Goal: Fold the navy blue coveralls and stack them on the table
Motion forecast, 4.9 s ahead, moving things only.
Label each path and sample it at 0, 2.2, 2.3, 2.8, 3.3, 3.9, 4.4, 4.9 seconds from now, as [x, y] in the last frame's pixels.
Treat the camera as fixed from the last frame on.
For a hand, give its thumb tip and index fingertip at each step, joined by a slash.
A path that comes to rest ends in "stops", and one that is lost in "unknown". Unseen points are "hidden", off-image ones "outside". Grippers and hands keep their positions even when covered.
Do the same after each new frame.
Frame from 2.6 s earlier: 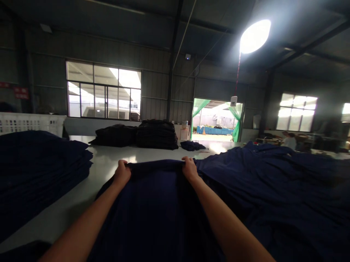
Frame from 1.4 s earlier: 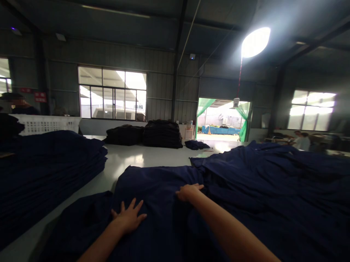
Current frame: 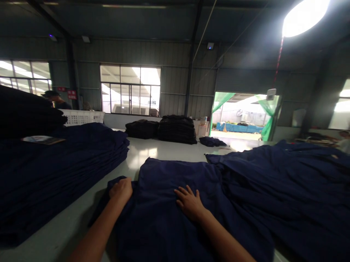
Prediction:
navy blue coveralls: [170, 213] [173, 206] [173, 206] [175, 208] [175, 209] [174, 209] [173, 213] [169, 211]
left hand: [128, 186]/[132, 182] [134, 207]/[142, 189] [134, 207]/[142, 189] [147, 215]/[152, 187] [167, 226]/[166, 191] [167, 220]/[163, 194] [178, 229]/[170, 197] unknown
right hand: [177, 200]/[174, 189] [200, 196]/[206, 189] [200, 195]/[206, 189] [203, 198]/[204, 188] [196, 186]/[194, 180] [184, 201]/[189, 188] [185, 194]/[188, 185] [194, 210]/[193, 196]

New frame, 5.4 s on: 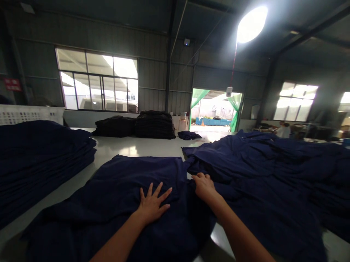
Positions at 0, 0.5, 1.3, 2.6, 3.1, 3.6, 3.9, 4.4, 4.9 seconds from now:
navy blue coveralls: [134, 207] [131, 207] [133, 208] [143, 211] [137, 213] [134, 214] stops
left hand: [169, 206]/[170, 189] [198, 203]/[194, 187] [209, 204]/[191, 185] [146, 191]/[157, 181] [119, 191]/[116, 181] unknown
right hand: [200, 186]/[192, 177] [206, 187]/[201, 184] [196, 171]/[193, 171] [195, 195]/[183, 179] [187, 212]/[176, 183] [175, 198]/[169, 196] [176, 193]/[170, 183] [161, 204]/[161, 187] [156, 213]/[157, 195]

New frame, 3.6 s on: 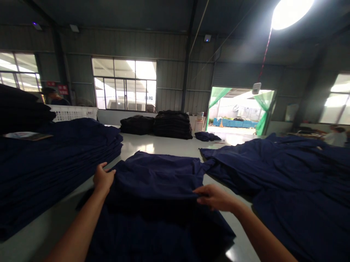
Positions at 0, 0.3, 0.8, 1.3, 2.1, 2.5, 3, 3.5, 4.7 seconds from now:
navy blue coveralls: [159, 206] [158, 207] [159, 207] [157, 207] [162, 206] [166, 202] [165, 200] [161, 186] [162, 194]
right hand: [197, 198]/[191, 195] [197, 193]/[190, 183] [183, 201]/[182, 186] [178, 209]/[177, 192] [195, 207]/[182, 192] [192, 206]/[180, 195] [196, 218]/[186, 218] [199, 188]/[196, 186] [201, 191]/[198, 188]

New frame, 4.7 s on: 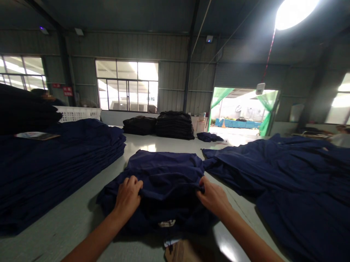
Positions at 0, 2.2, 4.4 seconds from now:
navy blue coveralls: [165, 193] [164, 195] [142, 235]
bunch of cardboard hang tags: [183, 252] [183, 252] [147, 205]
left hand: [135, 193]/[140, 190] [122, 222]/[142, 208] [91, 205]/[107, 201]
right hand: [203, 191]/[201, 187] [201, 215]/[189, 206] unknown

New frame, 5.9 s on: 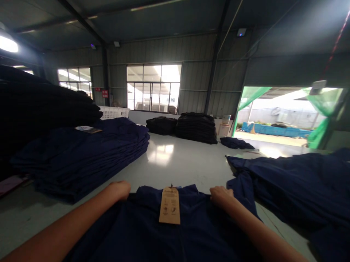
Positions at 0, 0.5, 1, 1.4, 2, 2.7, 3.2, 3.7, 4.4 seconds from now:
navy blue coveralls: [170, 229] [177, 219] stops
bunch of cardboard hang tags: [170, 206] [171, 210] [171, 209] [176, 205] [166, 175] [158, 193] [161, 176] [176, 182] [177, 183]
left hand: [125, 199]/[128, 199] [165, 188]/[166, 189] [165, 187]/[170, 182] [167, 189]/[169, 179] [166, 177]/[165, 181] [162, 184]/[160, 183] [165, 177]/[164, 176] [172, 186]/[174, 181] [172, 187]/[174, 179]
right hand: [212, 195]/[210, 193] [181, 187]/[179, 191] [182, 182]/[176, 184] [181, 181]/[178, 178] [183, 183]/[179, 178] [179, 184]/[178, 185] [180, 184]/[178, 180] [177, 177]/[182, 170] [187, 184]/[180, 165]

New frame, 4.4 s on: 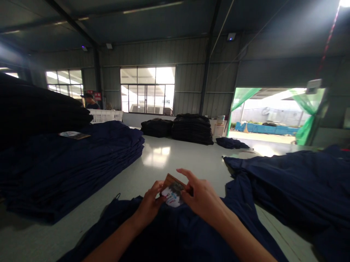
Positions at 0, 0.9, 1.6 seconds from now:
navy blue coveralls: [174, 233] [174, 235] [166, 248]
bunch of cardboard hang tags: [173, 191] [186, 218] [177, 222]
left hand: [168, 196]/[170, 186] [164, 206]/[174, 194] [128, 208]/[133, 199]

